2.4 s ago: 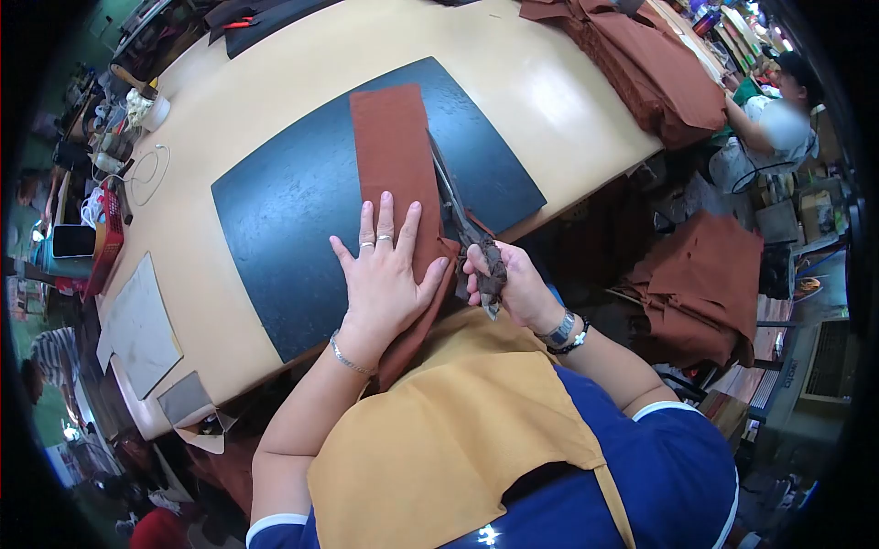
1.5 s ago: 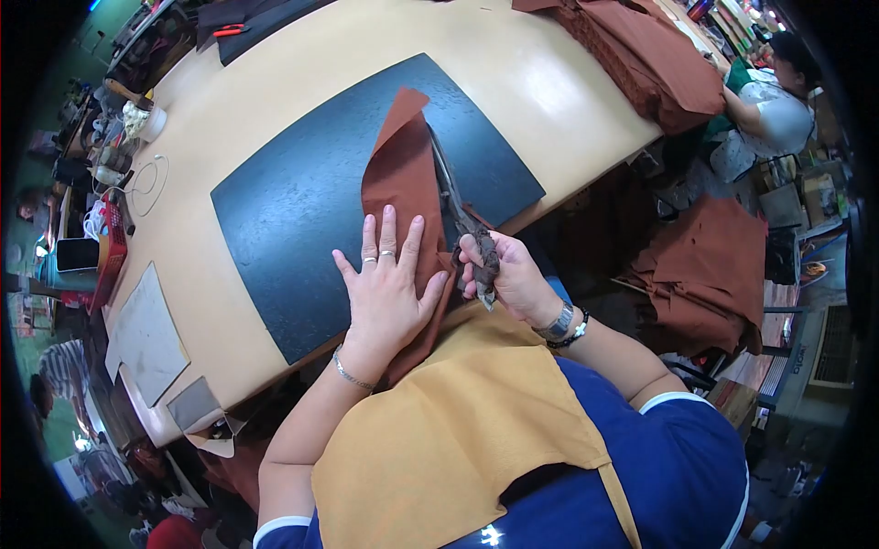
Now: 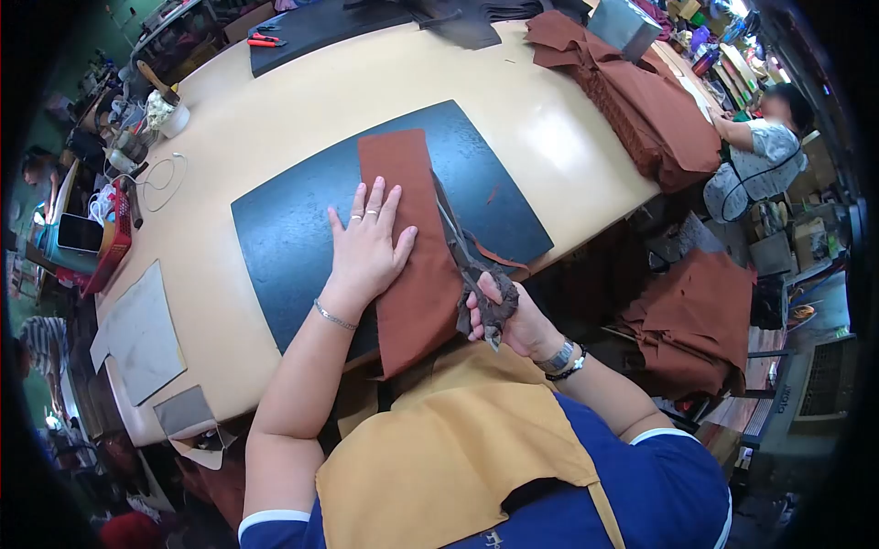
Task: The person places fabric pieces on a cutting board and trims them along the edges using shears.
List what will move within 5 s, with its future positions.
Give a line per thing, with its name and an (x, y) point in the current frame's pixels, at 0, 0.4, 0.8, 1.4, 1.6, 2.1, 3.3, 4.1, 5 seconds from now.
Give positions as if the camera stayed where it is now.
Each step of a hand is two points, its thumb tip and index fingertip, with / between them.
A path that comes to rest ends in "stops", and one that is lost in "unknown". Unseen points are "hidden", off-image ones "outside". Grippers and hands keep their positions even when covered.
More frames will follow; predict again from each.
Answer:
large metal shears with wrapped handles: (467, 264) (463, 261) (456, 243) (457, 234) (469, 265) (468, 274) (459, 248) (455, 227) (453, 199)
right hand: (487, 272)/(475, 303) (471, 279)/(469, 299) (466, 253)/(466, 281) (466, 243)/(467, 273) (480, 275)/(479, 303) (472, 295)/(472, 311) (462, 262)/(466, 285) (453, 227)/(458, 255) (447, 203)/(453, 229)

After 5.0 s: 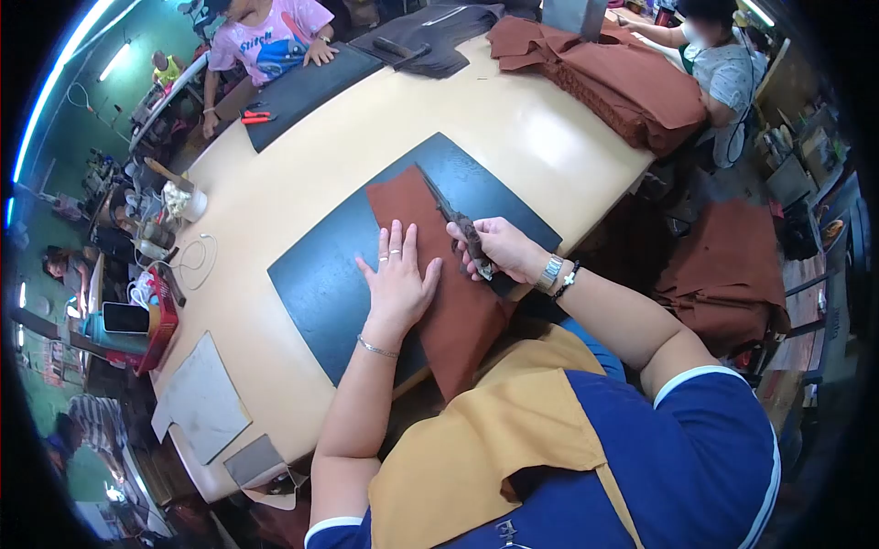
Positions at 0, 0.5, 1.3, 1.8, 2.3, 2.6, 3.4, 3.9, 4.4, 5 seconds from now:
large metal shears with wrapped handles: (456, 222) (512, 239) (522, 236) (526, 231) (521, 228) (516, 225) (512, 221) (506, 219) (497, 217) (518, 170)
rust-brown fabric piece: (446, 285) (434, 296) (410, 315) (410, 316) hidden hidden hidden hidden hidden (409, 313)
left hand: (436, 261)/(408, 227) (422, 246)/(411, 216) (417, 286)/(427, 255) (416, 285)/(426, 254) unknown
right hand: (451, 227)/(463, 248) (524, 235)/(532, 261) (544, 251)/(556, 257) (545, 244)/(555, 250) (539, 240)/(551, 247) (536, 238)/(545, 242) (535, 231)/(541, 239) (526, 230)/(536, 235) (518, 226)/(527, 233) (536, 188)/(544, 197)

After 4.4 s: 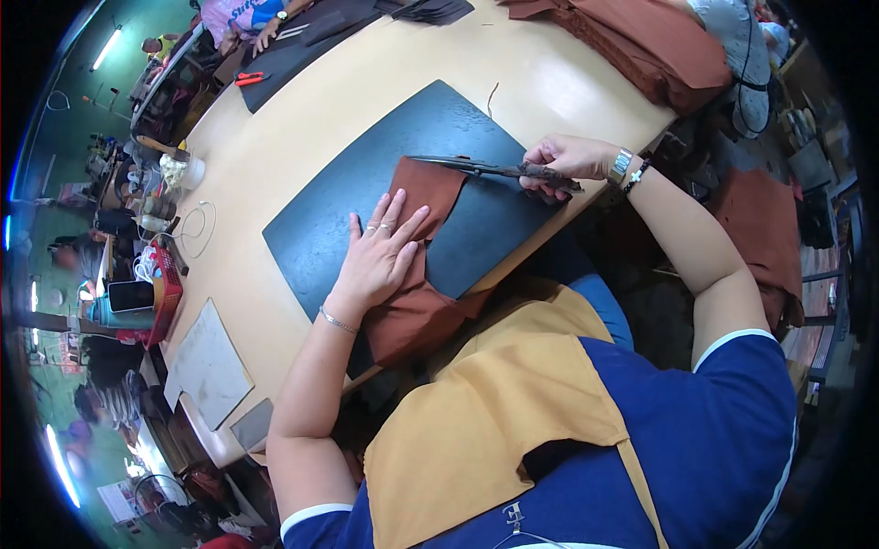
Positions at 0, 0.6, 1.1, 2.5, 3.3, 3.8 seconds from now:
large metal shears with wrapped handles: (499, 170) (525, 120) (570, 91) (585, 100) stops
rust-brown fabric piece: hidden (410, 270) (320, 296) (227, 291) stops
right hand: (523, 181)/(533, 188) (544, 140)/(553, 150) (573, 113)/(580, 100) unknown

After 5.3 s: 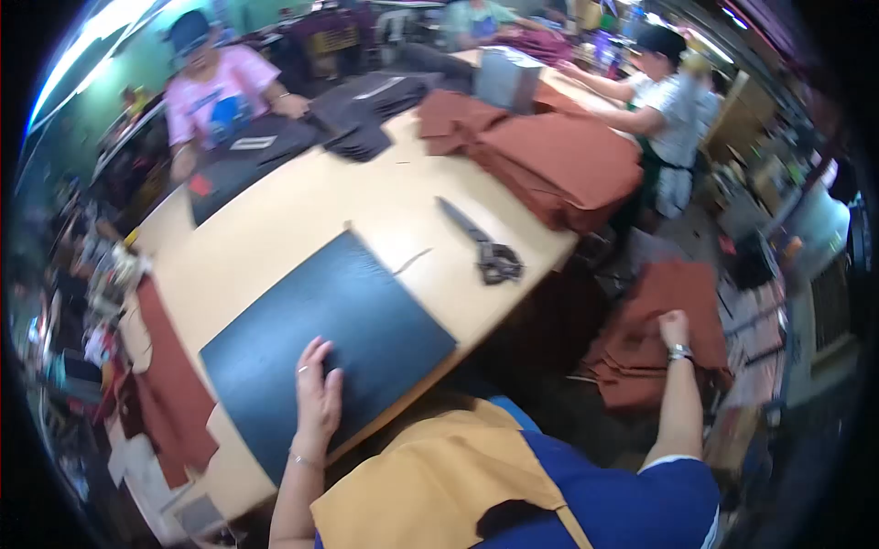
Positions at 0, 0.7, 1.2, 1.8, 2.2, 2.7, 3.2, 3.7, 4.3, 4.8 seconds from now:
rust-brown fabric piece: (666, 316) (284, 321) (272, 331) (282, 345) (267, 330) (240, 379) (245, 329) (291, 315) (278, 313) (264, 325)
left hand: (336, 372)/(328, 346) (257, 394)/(248, 368) (290, 398)/(275, 376) (279, 312)/(270, 298) (211, 335)/(211, 326) (210, 435)/(184, 416) (275, 331)/(237, 312) (332, 389)/(310, 332) unknown
right hand: (668, 318)/(672, 315) (305, 435)/(305, 424) (380, 252)/(370, 241) (378, 382)/(380, 364) (402, 343)/(411, 343) (386, 313)/(387, 305) (450, 286)/(456, 271) (478, 276)/(483, 262) (396, 192)/(397, 185) (493, 271)/(501, 256)

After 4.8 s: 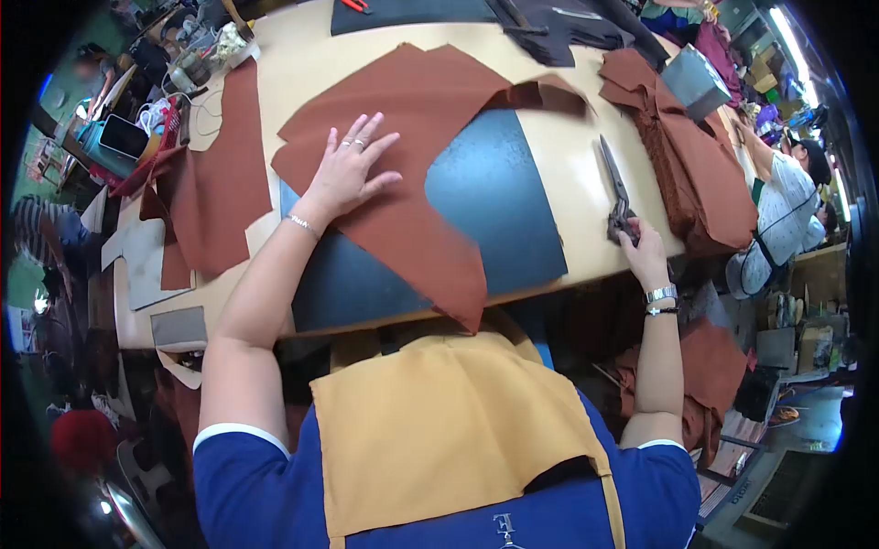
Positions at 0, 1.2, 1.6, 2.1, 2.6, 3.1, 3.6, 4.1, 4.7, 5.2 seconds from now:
large metal shears with wrapped handles: (619, 196) (575, 260) (568, 287) (538, 295) (547, 302) (535, 289) (541, 300) (546, 290) (547, 289) (552, 286)
rust-brown fabric piece: (385, 151) (359, 105) (358, 114) (376, 116) (372, 116) (373, 118) (375, 117) (378, 115) hidden hidden
left hand: (399, 187)/(394, 138) (462, 210)/(453, 162) (475, 233)/(484, 192) (504, 218)/(510, 174) (496, 211)/(495, 171) (506, 240)/(510, 190) unknown
right hand: (619, 232)/(630, 223) (576, 282)/(564, 293) (587, 312)/(564, 328) (562, 323)/(532, 336) (564, 329)/(535, 345) (541, 305)/(520, 323) (532, 317)/(526, 329) (541, 309)/(532, 323) (543, 309)/(533, 321) (549, 298)/(538, 312)

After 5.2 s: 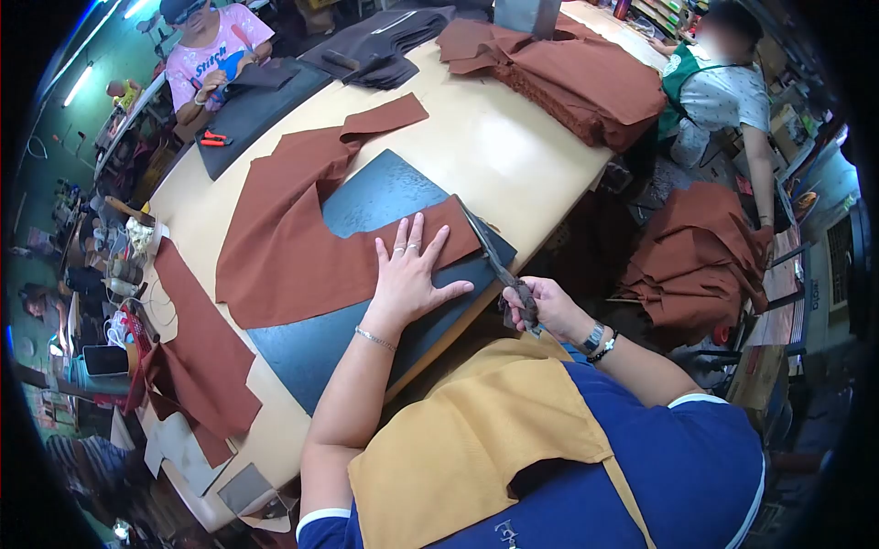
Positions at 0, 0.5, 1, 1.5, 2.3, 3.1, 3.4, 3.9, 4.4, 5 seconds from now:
large metal shears with wrapped handles: (504, 274) (501, 259) (523, 267) (533, 308) (512, 319) (497, 316) (485, 315) (476, 315) (472, 315) (468, 316)
rust-brown fabric piece: hidden (273, 235) (260, 259) (268, 287) (278, 292) (269, 285) stops
right hand: (507, 287)/(509, 303) (513, 277)/(513, 289) (551, 280)/(542, 298) (581, 311)/(577, 316) (546, 332)/(555, 325) (537, 332)/(547, 326) (520, 329)/(534, 323) (513, 326)/(525, 322) (503, 327)/(514, 324) (498, 329)/(511, 325)

